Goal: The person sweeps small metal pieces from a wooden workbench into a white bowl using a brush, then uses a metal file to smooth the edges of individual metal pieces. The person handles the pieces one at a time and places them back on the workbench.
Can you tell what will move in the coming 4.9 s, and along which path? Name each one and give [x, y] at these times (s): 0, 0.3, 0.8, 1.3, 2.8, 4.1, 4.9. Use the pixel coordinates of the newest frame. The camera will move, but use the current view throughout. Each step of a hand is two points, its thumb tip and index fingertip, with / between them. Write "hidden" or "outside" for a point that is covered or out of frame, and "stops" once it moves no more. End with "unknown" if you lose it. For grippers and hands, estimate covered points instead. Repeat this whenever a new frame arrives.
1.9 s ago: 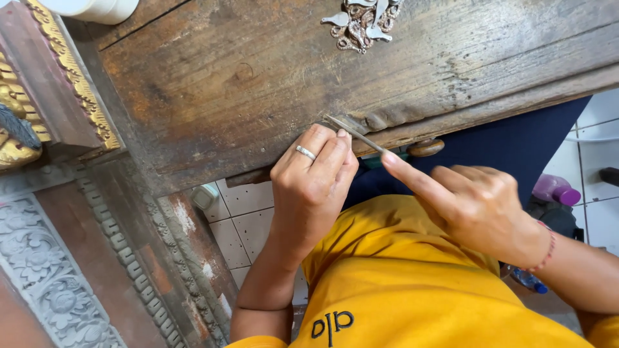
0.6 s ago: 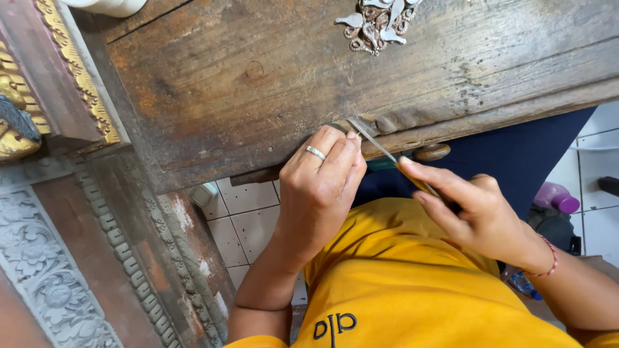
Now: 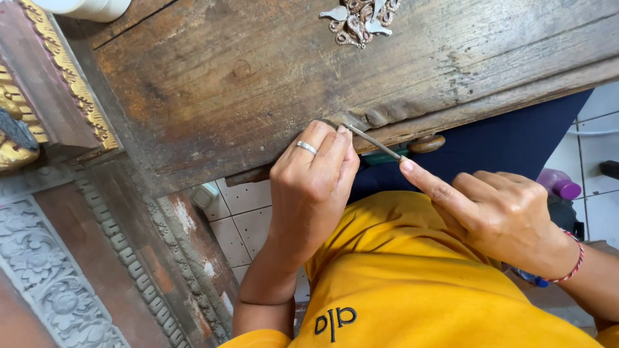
metal file with wooden handle: [399, 158] [375, 145] [388, 153] [367, 105] [381, 164] [386, 153] [391, 156]
small silver metal piece: [346, 129] [345, 131] [350, 128] [354, 140] [343, 137] [344, 132] [347, 131]
right hand: [438, 183]/[404, 168] [415, 172]/[385, 155] [418, 190]/[396, 151] [379, 156]/[369, 122] [410, 192]/[392, 170] [415, 175]/[393, 159] [426, 175]/[396, 162]

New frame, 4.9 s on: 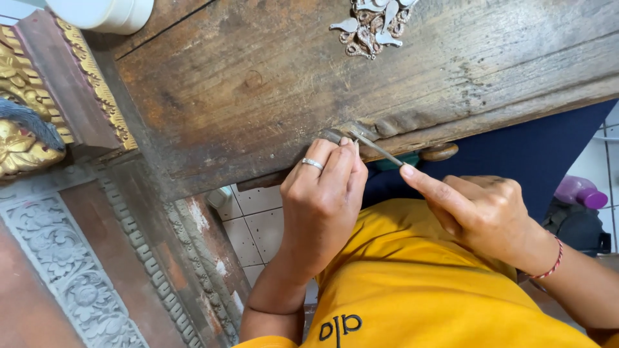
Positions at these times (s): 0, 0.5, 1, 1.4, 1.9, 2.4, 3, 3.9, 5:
metal file with wooden handle: [399, 164] [412, 161] [402, 163] [398, 137] [396, 151] [395, 138] [469, 78] [402, 84] [387, 165]
small silver metal piece: [354, 141] [353, 139] [351, 143] [353, 139] [354, 138] [353, 137] [396, 154] [369, 155] [354, 145]
left hand: [346, 142]/[350, 163] [343, 144]/[345, 166] [344, 145]/[346, 159] [344, 144]/[347, 158] [346, 143]/[350, 155] [346, 145]/[349, 160] [391, 162]/[387, 153] [365, 165]/[361, 158] [344, 158]/[346, 174]
right hand: [435, 183]/[404, 170] [456, 189]/[417, 172] [442, 189]/[407, 172] [426, 176]/[404, 153] [422, 191]/[401, 154] [415, 178]/[405, 149] [423, 143]/[419, 132] [385, 147]/[387, 149] [420, 200]/[399, 173]

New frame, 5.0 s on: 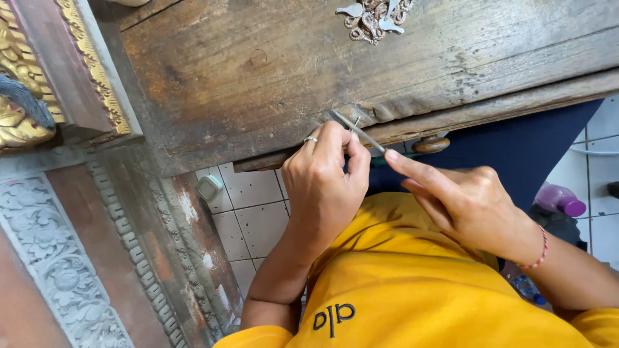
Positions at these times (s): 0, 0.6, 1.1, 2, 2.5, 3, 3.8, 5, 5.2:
metal file with wooden handle: [383, 151] [391, 143] [396, 154] [381, 145] [364, 139] [394, 149] [379, 136] [372, 123] [388, 94]
small silver metal piece: [354, 125] [352, 127] [353, 123] [354, 120] [353, 118] [352, 123] [350, 120] [361, 138] [358, 140]
left hand: [343, 138]/[345, 153] [342, 137]/[343, 152] [344, 136]/[344, 152] [345, 135]/[345, 151] [346, 137]/[343, 153] [343, 136]/[342, 151] [342, 135]/[341, 150] [355, 145]/[350, 161] [356, 145]/[355, 157]
right hand: [413, 187]/[394, 158] [428, 169]/[398, 151] [422, 185]/[405, 157] [411, 177]/[391, 151] [399, 177]/[379, 148] [430, 181]/[402, 155] [428, 173]/[392, 145] [377, 141]/[375, 132] [373, 137]/[371, 138]

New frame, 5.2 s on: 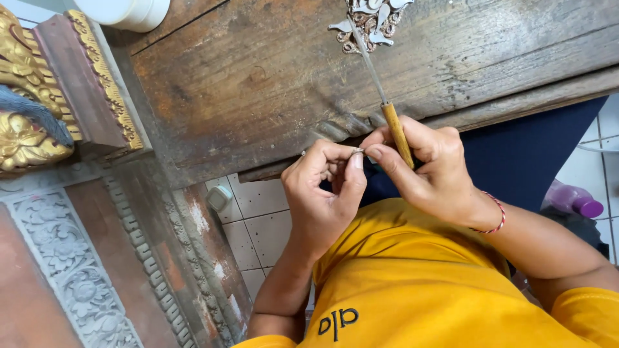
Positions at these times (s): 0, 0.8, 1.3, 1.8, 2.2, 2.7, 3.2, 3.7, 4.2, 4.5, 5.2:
metal file with wooden handle: [386, 105] [393, 172] [375, 145] [393, 176] [394, 153] [389, 148] [386, 142] [379, 115] [380, 106] [391, 131] [383, 161]
small silver metal piece: [358, 151] [361, 135] [364, 136] [362, 131] [362, 134] [361, 132] [360, 133] [360, 140] [365, 156] [358, 144] [360, 140]
left hand: [356, 156]/[355, 167] [358, 139]/[359, 158] [354, 139]/[360, 162] [353, 137]/[361, 160] [352, 138]/[356, 161] [353, 136]/[347, 164] [353, 137]/[347, 163] [351, 149]/[347, 166] [367, 165]/[365, 172] [360, 153]/[360, 166] [358, 143]/[365, 159]
right hand: [373, 147]/[371, 148] [416, 195]/[398, 171] [403, 171]/[386, 142] [416, 198]/[397, 175] [414, 181]/[398, 153] [409, 179]/[391, 148] [411, 178]/[388, 145] [393, 162]/[381, 124] [376, 149]/[375, 155] [388, 179]/[405, 128] [403, 182]/[387, 157]

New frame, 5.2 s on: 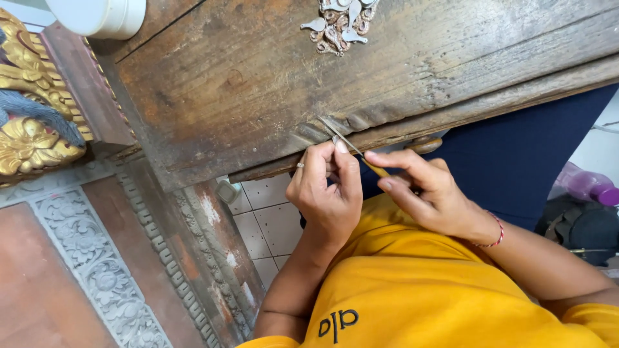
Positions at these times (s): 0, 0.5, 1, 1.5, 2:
metal file with wooden handle: [364, 159] [353, 144] [364, 152] [363, 155] [376, 158]
left hand: [334, 143]/[343, 158] [333, 142]/[339, 154] [334, 142]/[337, 162] [330, 142]/[323, 165] [326, 145]/[324, 162]
right hand: [385, 180]/[367, 154] [380, 174]/[358, 143] [389, 181]/[368, 152] [386, 183]/[366, 151] [401, 187]/[376, 156]

